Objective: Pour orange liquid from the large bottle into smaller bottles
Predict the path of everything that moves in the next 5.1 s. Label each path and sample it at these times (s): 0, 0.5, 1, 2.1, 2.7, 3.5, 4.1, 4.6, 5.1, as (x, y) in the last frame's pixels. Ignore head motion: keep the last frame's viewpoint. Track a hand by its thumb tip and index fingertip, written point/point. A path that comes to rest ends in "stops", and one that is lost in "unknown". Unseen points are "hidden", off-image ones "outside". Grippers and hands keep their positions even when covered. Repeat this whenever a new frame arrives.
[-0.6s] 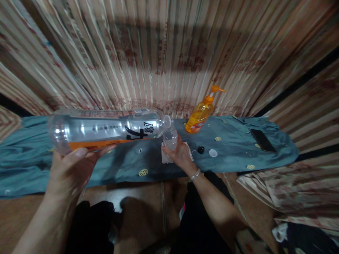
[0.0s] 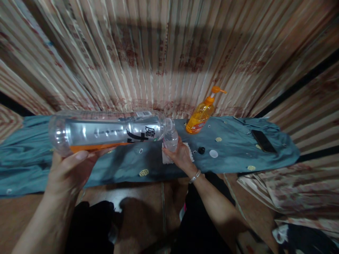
large clear bottle with silver and orange label: (110, 131) (114, 130) (117, 128) (114, 127) (110, 127) stops
left hand: (93, 147)/(74, 117) (96, 145)/(74, 114) (97, 141)/(77, 112) (97, 142)/(73, 112) (96, 141)/(70, 107) (98, 143)/(78, 116) (97, 142)/(89, 130) (97, 142)/(83, 119) (97, 141)/(87, 126)

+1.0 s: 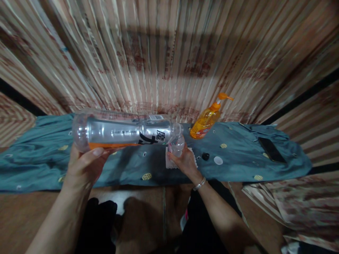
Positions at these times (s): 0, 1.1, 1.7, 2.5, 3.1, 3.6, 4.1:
left hand: (106, 145)/(89, 115) (107, 145)/(86, 115) (106, 144)/(83, 111) (108, 146)/(90, 120) (106, 146)/(99, 134) (107, 145)/(95, 123) (106, 144)/(97, 129)

